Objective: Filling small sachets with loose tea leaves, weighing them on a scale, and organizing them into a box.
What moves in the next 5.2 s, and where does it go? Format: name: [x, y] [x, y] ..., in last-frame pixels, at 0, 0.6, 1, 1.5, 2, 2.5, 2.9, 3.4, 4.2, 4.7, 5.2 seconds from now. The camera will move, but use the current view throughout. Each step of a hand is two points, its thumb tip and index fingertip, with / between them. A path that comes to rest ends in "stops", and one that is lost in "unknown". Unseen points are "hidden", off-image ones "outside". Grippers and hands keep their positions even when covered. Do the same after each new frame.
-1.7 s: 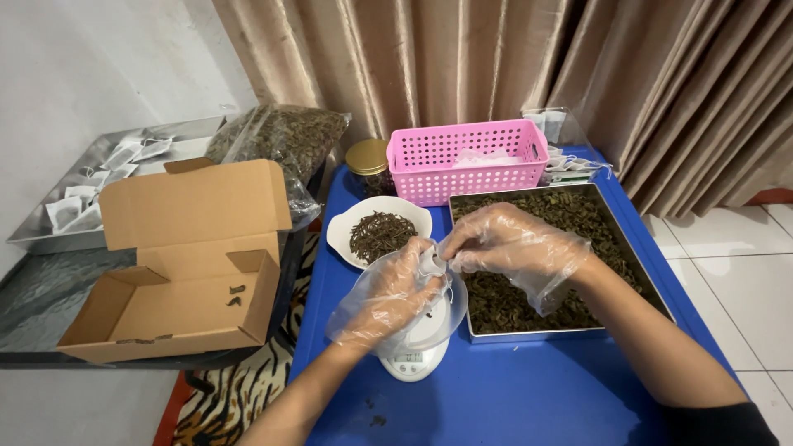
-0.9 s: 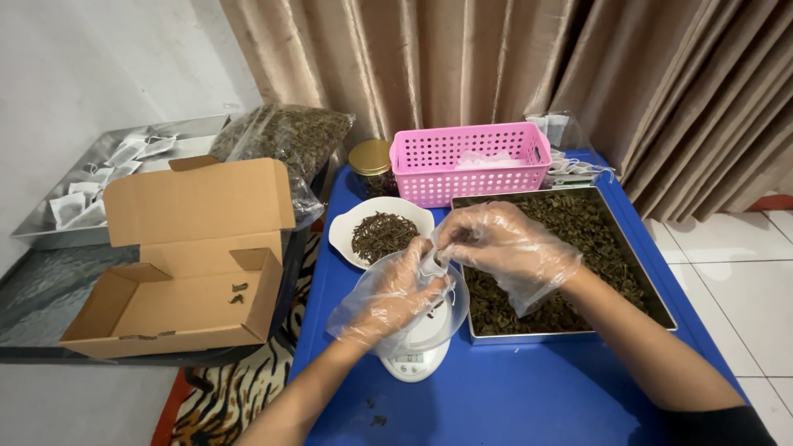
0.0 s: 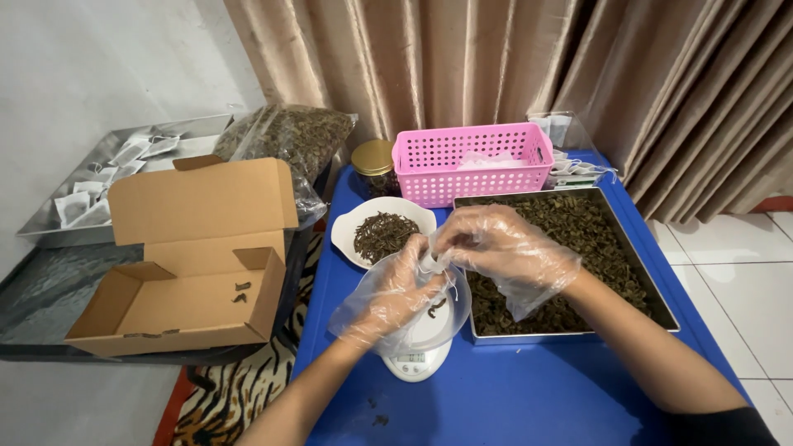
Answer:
small white tea sachet: [430, 265] [429, 264] [431, 265] [428, 265] [433, 270] [425, 261] [430, 258] [427, 260] [419, 250] [387, 229] [392, 233]
left hand: [447, 280]/[442, 259] [456, 285]/[447, 254] [448, 280]/[441, 254] [453, 277]/[438, 251] [452, 294]/[440, 236] [450, 275]/[434, 243] [426, 243]/[425, 239] [429, 244]/[426, 246] [445, 257]/[428, 227] [412, 235]/[395, 214] [413, 240]/[398, 218]
right hand: [451, 254]/[440, 250] [446, 260]/[435, 260] [451, 251]/[440, 251] [447, 255]/[434, 249] [443, 261]/[434, 252] [436, 264]/[431, 259] [449, 248]/[439, 241] [445, 261]/[432, 255] [440, 249]/[428, 235] [426, 319]/[434, 312] [413, 308]/[409, 301]

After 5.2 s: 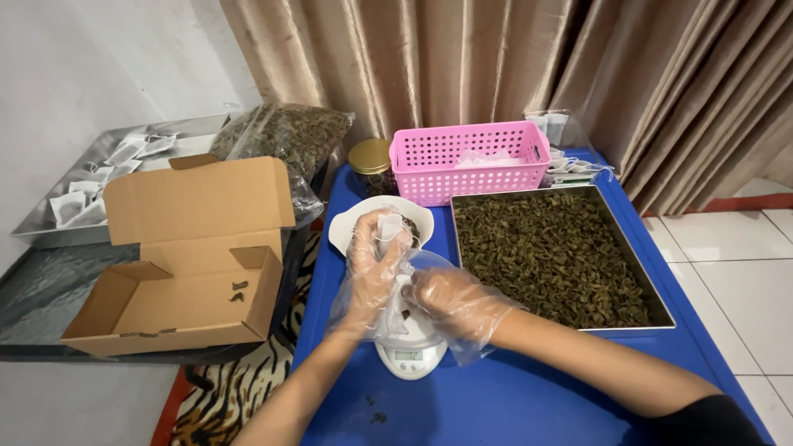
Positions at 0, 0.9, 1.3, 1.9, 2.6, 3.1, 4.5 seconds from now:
small white tea sachet: [389, 230] [389, 230] [389, 230] [391, 230] [395, 238] [410, 248] [412, 248]
few leftover dried tea leaves: hidden hidden hidden hidden [426, 300] [426, 217] hidden
left hand: [410, 237]/[394, 215] [410, 236]/[396, 215] [411, 234]/[396, 212] [409, 237]/[396, 214] [420, 242]/[400, 222] [444, 256]/[420, 228] [427, 246]/[410, 222]
right hand: [411, 305]/[407, 298] [408, 319]/[404, 307] [412, 308]/[391, 302] [407, 297]/[412, 302] [433, 306]/[420, 307] [423, 233]/[412, 231] [433, 236]/[426, 239]

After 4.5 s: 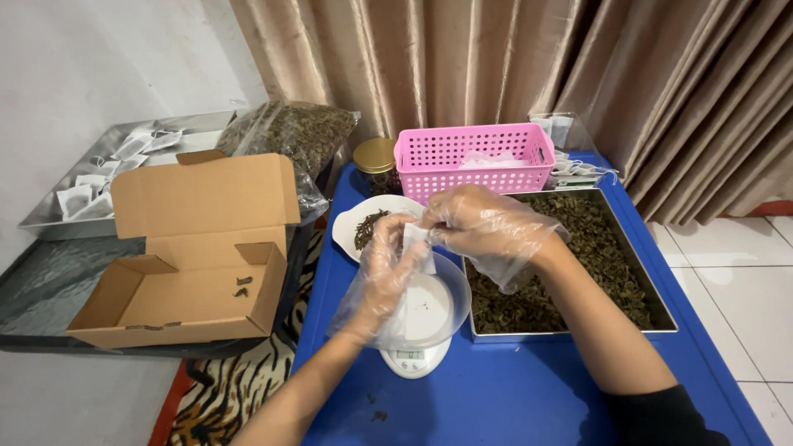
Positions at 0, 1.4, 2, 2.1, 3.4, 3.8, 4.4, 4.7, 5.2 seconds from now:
small white tea sachet: [418, 248] [428, 241] [432, 245] [433, 245] [579, 129] [570, 164] hidden hidden hidden
left hand: [433, 246]/[416, 222] [455, 259]/[443, 243] [457, 263]/[442, 235] [452, 263]/[445, 246] [443, 263]/[442, 229] [442, 262]/[442, 229] [444, 257]/[443, 234] [456, 271]/[461, 248] [512, 284]/[512, 268]
right hand: [439, 236]/[431, 239] [431, 237]/[429, 235] [439, 241]/[436, 241] [444, 235]/[442, 237] [577, 118]/[596, 124] [581, 158]/[589, 176] [544, 193]/[543, 191] [533, 262]/[523, 248] [550, 252]/[536, 235]

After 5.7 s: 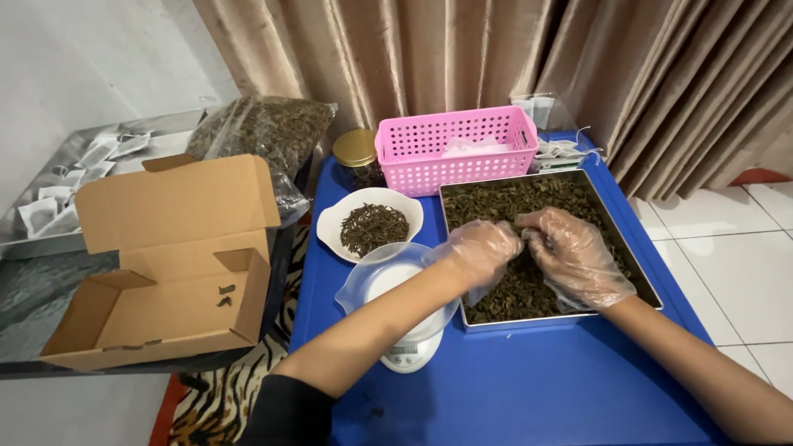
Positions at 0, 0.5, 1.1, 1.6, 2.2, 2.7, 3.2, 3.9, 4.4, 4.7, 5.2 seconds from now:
pinch of dried tea leaves: hidden hidden [419, 290] [407, 302] [399, 310] stops
left hand: [500, 259]/[501, 248] [496, 253]/[496, 250] [419, 283]/[430, 280] [409, 289]/[413, 290] [412, 270]/[417, 255] [466, 255]/[477, 236] [465, 253]/[473, 227] [485, 271]/[504, 262] [476, 287]/[484, 287] [481, 286]/[488, 288] [491, 280]/[495, 277]
right hand: [531, 237]/[518, 224] [530, 240]/[517, 230] [528, 243]/[515, 232] [523, 249]/[512, 240] [526, 249]/[513, 239] [527, 249]/[514, 237] [523, 250]/[512, 241] stops

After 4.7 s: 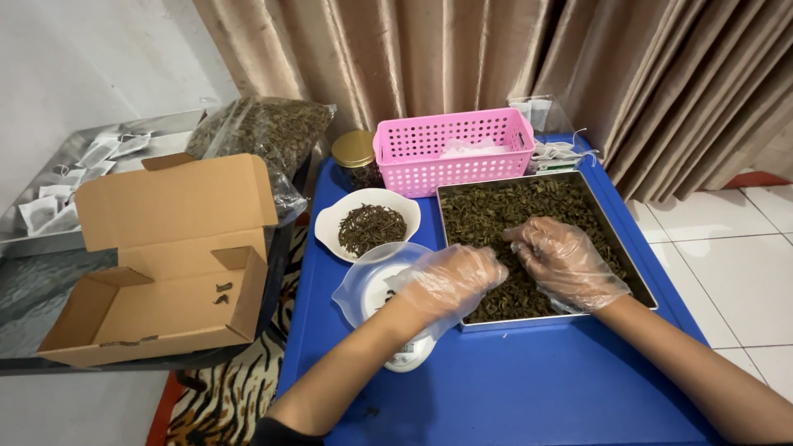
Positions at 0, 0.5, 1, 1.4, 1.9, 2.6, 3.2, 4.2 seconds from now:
left hand: [479, 283]/[486, 286] [489, 277]/[493, 274] [421, 267]/[420, 270] [410, 259]/[398, 255] [441, 259]/[449, 252] [462, 273]/[473, 247] [457, 274]/[469, 238] [440, 247]/[441, 217]
right hand: [519, 248]/[507, 241] [520, 248]/[508, 241] [520, 249]/[508, 242] [518, 249]/[507, 240] [517, 249]/[507, 241] [504, 258]/[494, 239] [499, 275]/[496, 265] [476, 262]/[470, 255]

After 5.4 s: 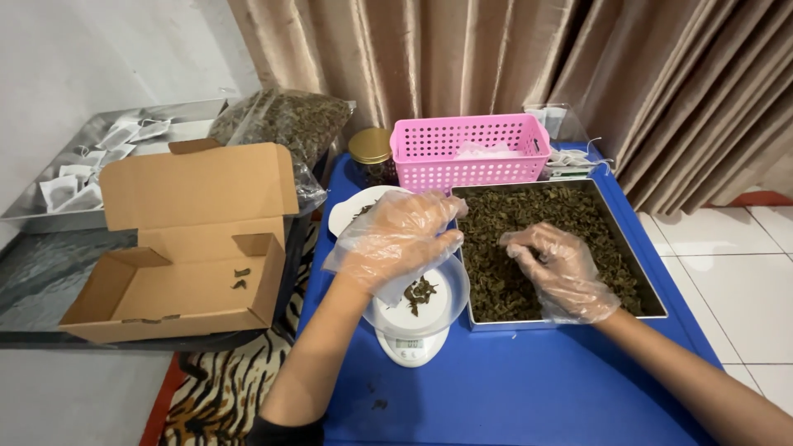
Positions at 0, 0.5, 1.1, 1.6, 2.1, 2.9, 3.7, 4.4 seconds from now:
left hand: [454, 242]/[448, 218] [455, 240]/[448, 216] [430, 262]/[426, 250] [430, 264]/[427, 255] [432, 258]/[438, 248] [434, 259]/[436, 226] [440, 244]/[433, 215] [440, 246]/[434, 212]
right hand: [509, 249]/[503, 249] [507, 253]/[503, 252] [506, 255]/[501, 255] [490, 282]/[482, 256] [494, 287]/[486, 275] [501, 268]/[495, 262] [442, 268]/[437, 263] [493, 291]/[485, 267]

